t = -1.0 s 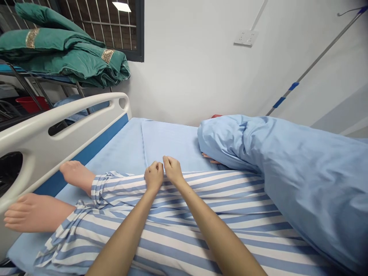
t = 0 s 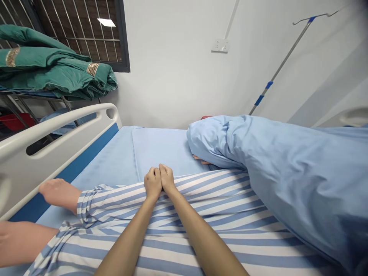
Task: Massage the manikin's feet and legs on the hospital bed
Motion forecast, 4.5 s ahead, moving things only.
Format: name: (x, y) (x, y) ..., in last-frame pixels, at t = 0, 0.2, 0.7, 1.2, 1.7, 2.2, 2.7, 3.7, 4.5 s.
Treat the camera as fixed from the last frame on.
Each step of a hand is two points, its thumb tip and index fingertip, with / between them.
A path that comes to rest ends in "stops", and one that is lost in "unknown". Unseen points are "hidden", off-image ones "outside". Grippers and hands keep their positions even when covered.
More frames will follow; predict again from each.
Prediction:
left hand: (157, 168)/(158, 176) (158, 169)/(160, 176) (166, 163)/(167, 170) (170, 167)/(173, 173) (182, 161)/(183, 169) (187, 167)/(189, 175) (198, 162)/(198, 170) (210, 154)/(212, 161) (217, 164)/(219, 171)
right hand: (160, 163)/(161, 172) (163, 163)/(165, 172) (173, 162)/(172, 172) (175, 162)/(179, 171) (188, 161)/(189, 170) (191, 160)/(194, 169) (203, 159)/(204, 169) (216, 156)/(211, 164) (226, 156)/(221, 163)

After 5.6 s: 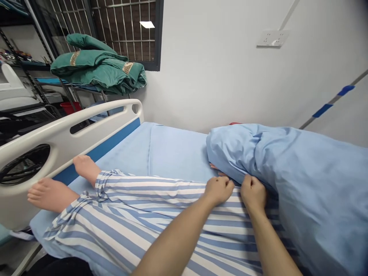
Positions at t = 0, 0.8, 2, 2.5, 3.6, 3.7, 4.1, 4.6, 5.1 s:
left hand: (228, 181)/(229, 187) (129, 169)/(131, 174) (132, 168)/(134, 174) (139, 162)/(140, 171) (149, 162)/(151, 170) (151, 163)/(153, 172) (154, 166)/(157, 174) (162, 165)/(163, 171) (165, 168)/(166, 175)
right hand: (247, 176)/(242, 182) (215, 174)/(214, 180) (132, 163)/(135, 172) (142, 163)/(144, 173) (153, 162)/(154, 171) (153, 162)/(154, 171) (157, 163)/(159, 172) (166, 163)/(165, 171) (170, 161)/(172, 172)

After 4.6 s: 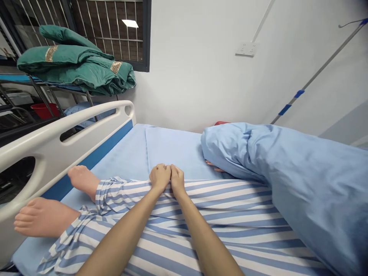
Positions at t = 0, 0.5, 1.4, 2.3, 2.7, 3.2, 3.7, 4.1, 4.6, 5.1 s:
left hand: (166, 168)/(167, 174) (170, 171)/(171, 177) (185, 171)/(187, 179) (202, 167)/(203, 176) (202, 171)/(203, 178) (207, 172)/(207, 180) (215, 170)/(216, 178) (219, 172)/(218, 180) (231, 168)/(233, 177) (232, 174)/(230, 178)
right hand: (172, 165)/(171, 174) (176, 163)/(179, 173) (190, 166)/(193, 175) (208, 166)/(209, 175) (207, 166)/(210, 176) (214, 169)/(217, 180) (221, 166)/(219, 176) (228, 166)/(221, 173) (238, 165)/(232, 171) (241, 166)/(236, 174)

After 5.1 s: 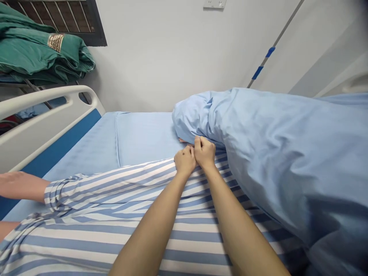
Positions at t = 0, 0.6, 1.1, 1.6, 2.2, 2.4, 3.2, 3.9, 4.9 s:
left hand: (192, 147)/(192, 152) (192, 144)/(196, 151) (193, 148)/(196, 154) (141, 157)/(140, 166) (82, 173)/(87, 178) (81, 175)/(87, 178) (85, 178)/(89, 179) (83, 162)/(87, 170) (91, 167)/(96, 173)
right hand: (197, 138)/(195, 147) (201, 138)/(196, 146) (213, 136)/(207, 141) (205, 142)/(201, 148) unknown

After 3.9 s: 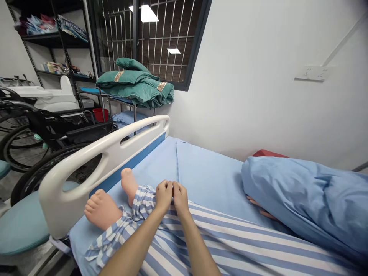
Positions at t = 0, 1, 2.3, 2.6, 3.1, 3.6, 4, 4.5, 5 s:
left hand: (170, 180)/(171, 189) (171, 187)/(171, 194) (178, 187)/(178, 196) (181, 189)/(179, 197) (187, 186)/(185, 194) (191, 190)/(191, 200) (191, 191)/(191, 200) (194, 195)/(193, 203) (205, 192)/(204, 202)
right hand: (174, 181)/(173, 191) (175, 186)/(176, 196) (183, 183)/(184, 194) (188, 189)/(190, 201) (194, 188)/(194, 200) (197, 187)/(198, 199) (197, 187)/(200, 199) (204, 192)/(206, 205) (211, 191)/(211, 202)

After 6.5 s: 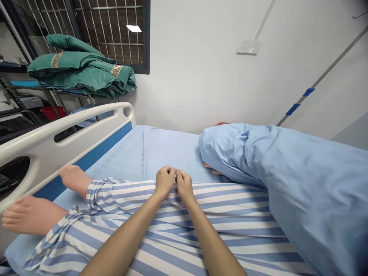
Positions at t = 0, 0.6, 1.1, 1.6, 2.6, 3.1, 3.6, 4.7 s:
left hand: (172, 169)/(170, 177) (171, 174)/(171, 181) (172, 174)/(172, 182) (185, 170)/(184, 178) (186, 175)/(185, 182) (195, 174)/(196, 182) (196, 176)/(197, 184) (211, 176)/(209, 184)
right hand: (177, 169)/(178, 180) (178, 165)/(181, 177) (190, 167)/(191, 178) (191, 166)/(191, 177) (198, 171)/(200, 183) (201, 169)/(203, 180) (207, 171)/(210, 182) (221, 169)/(217, 179)

